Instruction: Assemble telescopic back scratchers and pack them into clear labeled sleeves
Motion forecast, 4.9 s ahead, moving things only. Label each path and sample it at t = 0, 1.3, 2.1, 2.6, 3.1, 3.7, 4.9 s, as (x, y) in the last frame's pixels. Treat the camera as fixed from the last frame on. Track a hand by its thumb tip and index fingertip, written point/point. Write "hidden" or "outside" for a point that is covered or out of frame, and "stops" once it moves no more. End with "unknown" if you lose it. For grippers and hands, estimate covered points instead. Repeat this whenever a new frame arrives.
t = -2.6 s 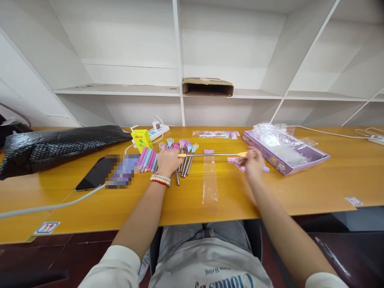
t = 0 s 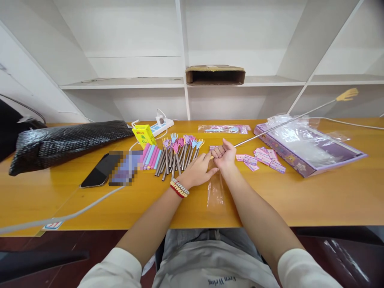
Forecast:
telescopic back scratcher with yellow claw: (281, 125) (271, 130) (276, 124) (277, 127) (282, 126) (286, 123) (294, 126)
left hand: (217, 167)/(214, 155) (214, 165)/(201, 158) (214, 165)/(203, 162) (219, 167)/(204, 165) (211, 163)/(203, 159) (211, 164)/(201, 166) (209, 160)/(207, 152)
right hand: (223, 139)/(227, 152) (221, 142)/(223, 150) (220, 142)/(224, 153) (239, 135)/(240, 147) (225, 142)/(226, 149) (224, 142)/(227, 153) (227, 136)/(221, 152)

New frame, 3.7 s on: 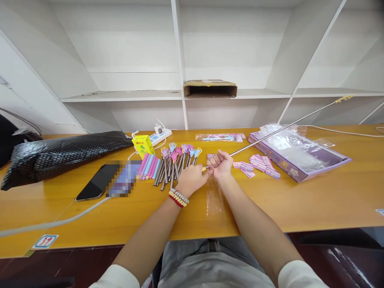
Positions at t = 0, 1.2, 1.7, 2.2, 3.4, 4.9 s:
telescopic back scratcher with yellow claw: (276, 132) (283, 135) (270, 142) (238, 155) (226, 156) (213, 167)
yellow handle grip: (203, 170) hidden (196, 178) stops
left hand: (210, 172)/(200, 175) (207, 169)/(205, 161) (193, 156)/(188, 164) (172, 154)/(172, 160) (186, 155)/(180, 167) (201, 163)/(196, 171)
right hand: (221, 151)/(224, 161) (224, 145)/(218, 160) (232, 142)/(226, 147) (303, 146)/(306, 147) (263, 143)/(253, 146) (226, 167)/(222, 162)

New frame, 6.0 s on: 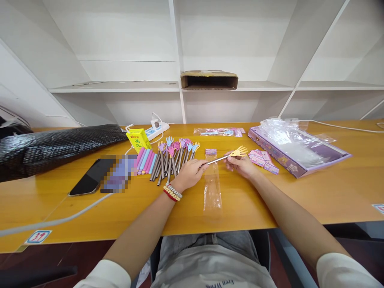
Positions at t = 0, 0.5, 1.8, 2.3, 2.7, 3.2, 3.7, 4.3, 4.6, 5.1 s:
telescopic back scratcher with yellow claw: (223, 158) (233, 150) (270, 146) (256, 142) (242, 142) (255, 154) (244, 156) (237, 154) (237, 154) (235, 158)
yellow handle grip: (193, 173) (193, 173) (193, 173) (195, 168) (199, 156) (199, 158) (201, 160) (204, 158) (204, 158) (202, 162)
left hand: (207, 167)/(209, 164) (196, 156)/(197, 152) (194, 159)/(195, 159) (198, 167)/(193, 169) (199, 160)/(197, 161) (199, 161)/(201, 157) (197, 161)/(203, 158) (199, 161)/(203, 158) (199, 162)/(203, 159) (197, 163)/(201, 161)
right hand: (228, 159)/(225, 156) (234, 153)/(229, 149) (253, 140)/(252, 149) (236, 149)/(240, 156) (232, 151)/(239, 161) (231, 157)/(229, 162) (233, 156)/(236, 155) (246, 151)/(235, 151) (245, 151)/(235, 152) (240, 155)/(233, 162)

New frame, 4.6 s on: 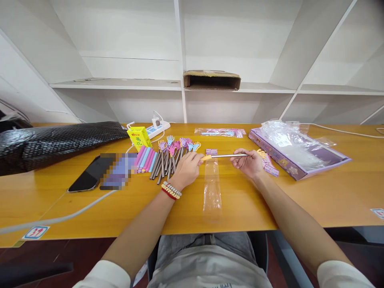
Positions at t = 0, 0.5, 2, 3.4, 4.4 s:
yellow handle grip: (205, 158) (203, 162) (188, 149) (141, 150) (141, 153)
left hand: (200, 162)/(204, 158) (198, 163)/(202, 161) (185, 152)/(188, 148) (146, 155)/(142, 153) (145, 155)/(141, 154)
right hand: (246, 152)/(236, 153) (241, 156)/(233, 163) (250, 145)/(244, 150) stops

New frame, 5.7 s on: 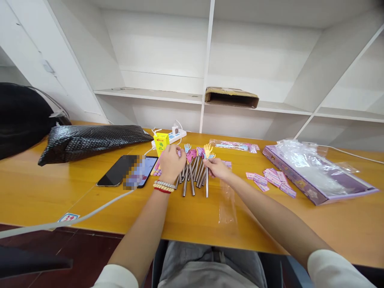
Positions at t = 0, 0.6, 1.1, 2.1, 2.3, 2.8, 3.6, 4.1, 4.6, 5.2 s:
telescopic back scratcher with yellow claw: (207, 170) (194, 163) stops
empty clear plastic sleeve: (227, 198) (227, 198) (227, 198) (227, 198) (227, 198) (227, 198) (227, 198) (230, 199) (231, 208) (232, 222)
blue back scratcher in labeled sleeve: (233, 146) (233, 146) (232, 146) (232, 165) (231, 166) (230, 167) (220, 183) (211, 182) stops
pink-purple label card: (227, 164) (227, 164) (227, 164) (227, 164) (227, 164) (227, 164) (227, 164) (227, 164) (229, 168) (227, 175)
left hand: (182, 151)/(181, 151) (202, 164)/(200, 159) (201, 165)/(199, 160) (211, 169)/(212, 166) (211, 170)/(212, 168) (214, 172)/(217, 166) (223, 189)/(218, 179) (216, 182)/(218, 182) stops
right hand: (203, 159)/(208, 169) (209, 154)/(208, 152) (239, 151)/(234, 147) (246, 164)/(240, 162) (244, 166)/(238, 163) (241, 167)/(234, 164) (228, 176)/(219, 170) (224, 179)/(227, 167) (230, 177)/(231, 170) (229, 177)/(228, 173)

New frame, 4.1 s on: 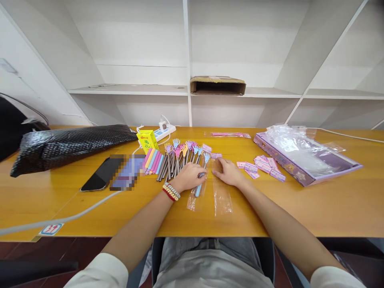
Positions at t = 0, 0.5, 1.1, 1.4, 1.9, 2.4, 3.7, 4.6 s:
empty clear plastic sleeve: (221, 190) (223, 198) (224, 212) (238, 219) (219, 216) (207, 227) (209, 222) (202, 221)
pink-purple label card: (217, 156) (219, 160) (217, 166) (217, 167) (217, 171) (216, 176) (210, 170) (226, 155)
left hand: (205, 176)/(207, 175) (206, 174)/(206, 172) (205, 176)/(206, 174) (205, 176)/(206, 174) (205, 176)/(206, 174) (206, 174)/(208, 169) (206, 173)/(213, 164) (204, 172)/(210, 160)
right hand: (214, 171)/(217, 159) (220, 168)/(221, 161) (219, 168)/(219, 164) (220, 168)/(219, 167) (221, 172)/(217, 167) (221, 171)/(215, 166) (214, 173)/(212, 173) (227, 154)/(229, 156)

